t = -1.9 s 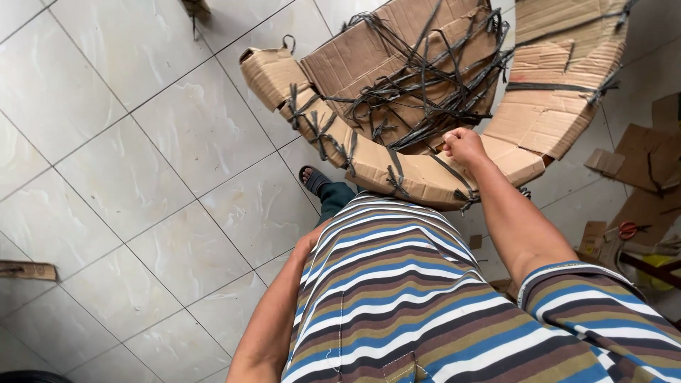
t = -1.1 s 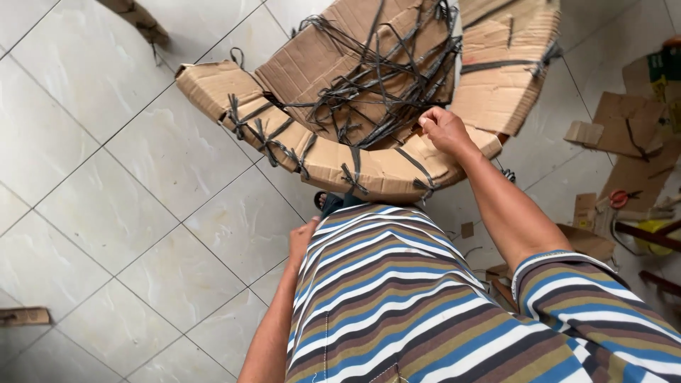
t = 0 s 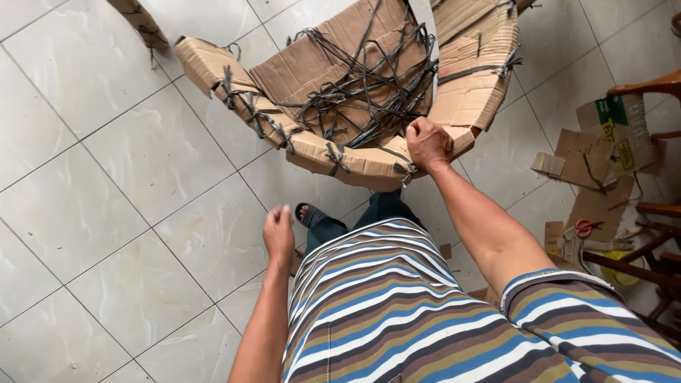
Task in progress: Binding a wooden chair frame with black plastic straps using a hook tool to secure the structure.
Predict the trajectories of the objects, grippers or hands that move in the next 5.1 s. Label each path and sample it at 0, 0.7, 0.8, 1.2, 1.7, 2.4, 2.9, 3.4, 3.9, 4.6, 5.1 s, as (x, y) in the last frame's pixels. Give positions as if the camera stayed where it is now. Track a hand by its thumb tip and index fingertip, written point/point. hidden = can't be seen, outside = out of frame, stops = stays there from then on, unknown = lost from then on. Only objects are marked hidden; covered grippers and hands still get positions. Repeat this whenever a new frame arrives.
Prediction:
black plastic strap: hidden hidden hidden (367, 86) (381, 56) (413, 115) (395, 138) (431, 101) (429, 77) (466, 62) (480, 94)
left hand: (287, 207)/(286, 209) (299, 153)/(285, 161) (299, 153)/(286, 163) (300, 151)/(280, 163) (298, 150)/(280, 160) (381, 129)/(394, 136) (299, 153)/(314, 152) (310, 154)/(323, 151) (311, 146)/(321, 140) (479, 103)/(482, 104) (463, 141)/(457, 145)
right hand: (411, 128)/(410, 131) (395, 108)/(390, 102) (387, 106)/(381, 97) (368, 112)/(361, 100) (385, 64)/(376, 61) (425, 128)/(416, 116) (455, 120)/(443, 109) (516, 48)/(509, 38) (518, 18)/(515, 7) (460, 44)/(456, 34) (495, 60)/(483, 55)

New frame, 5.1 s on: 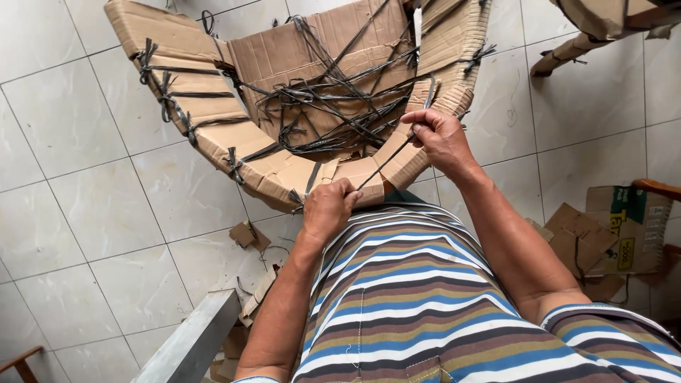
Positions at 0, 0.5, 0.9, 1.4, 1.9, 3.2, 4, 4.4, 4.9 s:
black plastic strap: (392, 155) (401, 175) (351, 193) (317, 132) (319, 116) (309, 162) (223, 228) (258, 187) (274, 172)
left hand: (359, 196)/(356, 197) (373, 207)/(367, 211) (331, 193)/(331, 209) (236, 197)/(249, 202) (276, 249)/(282, 251) (293, 162)/(302, 163) (229, 227)/(242, 224) (255, 195)/(265, 197) (273, 176)/(276, 166)
right hand: (416, 126)/(404, 117) (393, 148)/(390, 123) (356, 189)/(353, 193) (340, 129)/(336, 131) (318, 135)/(316, 134) (356, 135)/(360, 133) (314, 147)/(320, 153) (302, 161)/(309, 159) (276, 180)/(286, 177)

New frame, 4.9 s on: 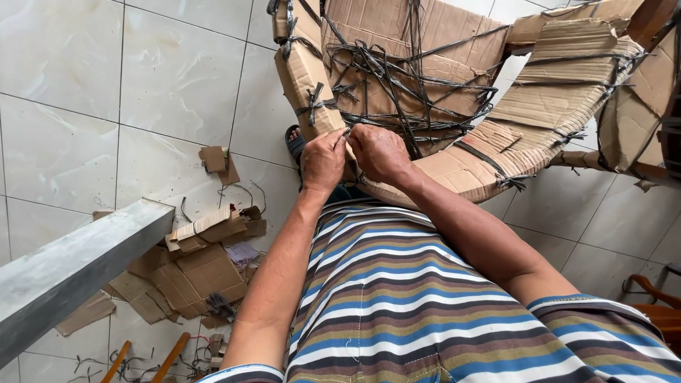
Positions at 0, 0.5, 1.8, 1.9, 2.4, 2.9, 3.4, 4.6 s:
black plastic strap: (347, 132) (349, 140) (339, 138) (337, 137) (325, 140) (338, 154) (337, 144) (354, 139)
left hand: (343, 134)/(349, 127) (352, 145)/(351, 141) (325, 128)/(325, 143) (324, 127)/(324, 144) (318, 129)/(324, 143) (338, 160)/(331, 154) (329, 155)/(323, 162) (350, 138)/(349, 137)
right hand: (350, 142)/(357, 143) (352, 141)/(360, 143) (339, 140)/(333, 127) (336, 141)/(332, 132) (328, 143)/(337, 147) (337, 149)/(341, 149) (345, 134)/(349, 136) (361, 131)/(366, 138)

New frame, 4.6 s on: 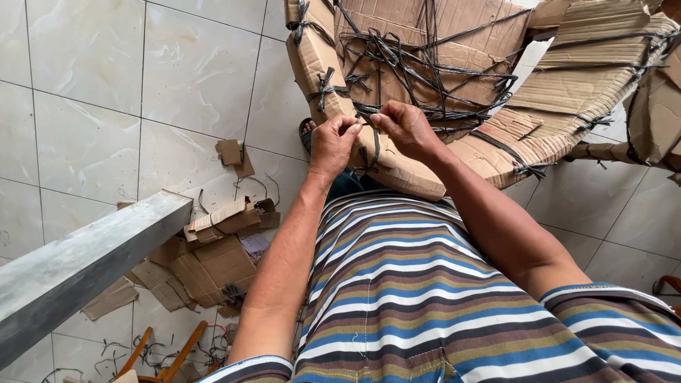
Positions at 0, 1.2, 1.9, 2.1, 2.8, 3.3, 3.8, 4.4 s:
black plastic strap: (365, 126) (350, 118) (350, 114) (349, 114) (344, 110) (348, 119) (349, 121) (352, 130)
left hand: (361, 124)/(360, 123) (347, 111)/(344, 106) (348, 125)/(337, 90) (348, 127)/(337, 91) (346, 128)/(337, 92) (345, 127)/(336, 92) (342, 124)/(338, 92) (348, 126)/(347, 123)
right hand: (372, 117)/(377, 124) (353, 119)/(354, 115) (353, 114)/(354, 114) (353, 113)/(354, 112) (350, 114)/(348, 111) (351, 121)/(345, 113) (351, 120)/(346, 120) (352, 121)/(351, 123)

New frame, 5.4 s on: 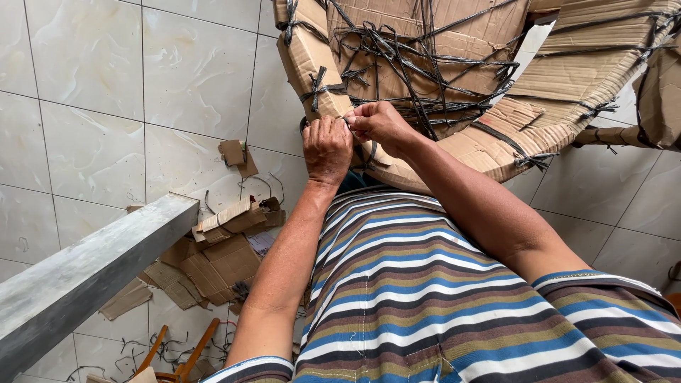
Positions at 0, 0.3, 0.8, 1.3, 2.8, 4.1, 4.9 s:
left hand: (344, 123)/(341, 127) (342, 123)/(340, 127) (337, 130)/(336, 135) (339, 137)/(338, 142) (348, 135)/(342, 132) (348, 130)/(343, 132) (334, 102)/(288, 93)
right hand: (346, 121)/(347, 120) (343, 119)/(346, 119) (352, 117)/(354, 125) (355, 119)/(357, 126) (344, 122)/(346, 120) (351, 122)/(351, 122) (415, 109)/(412, 110)

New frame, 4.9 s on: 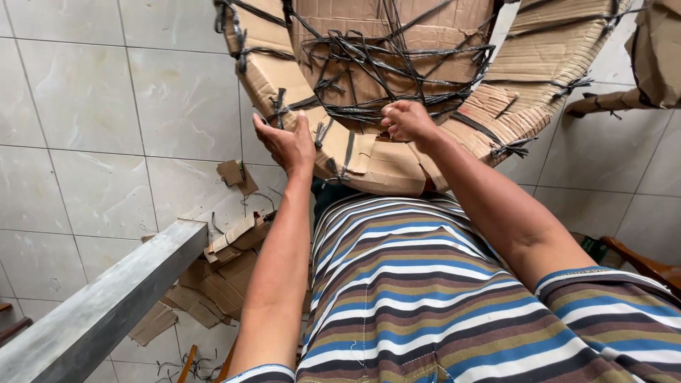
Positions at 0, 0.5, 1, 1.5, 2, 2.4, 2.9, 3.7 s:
black plastic strap: hidden hidden (380, 79) (399, 61) (491, 4) (395, 151) (393, 176) (427, 213)
left hand: (303, 115)/(256, 114) (294, 116)/(256, 117) (294, 109)/(258, 112) (294, 113)/(255, 116) (303, 112)/(251, 107) (385, 122)/(397, 122) (308, 137)/(332, 141) (363, 198)/(368, 205)
right hand: (386, 108)/(385, 109) (400, 96)/(398, 92) (382, 100)/(381, 92) (406, 53)/(396, 54) (514, 29)/(494, 8) (414, 164)/(404, 165) (465, 198)/(460, 200) (504, 215)/(508, 211)

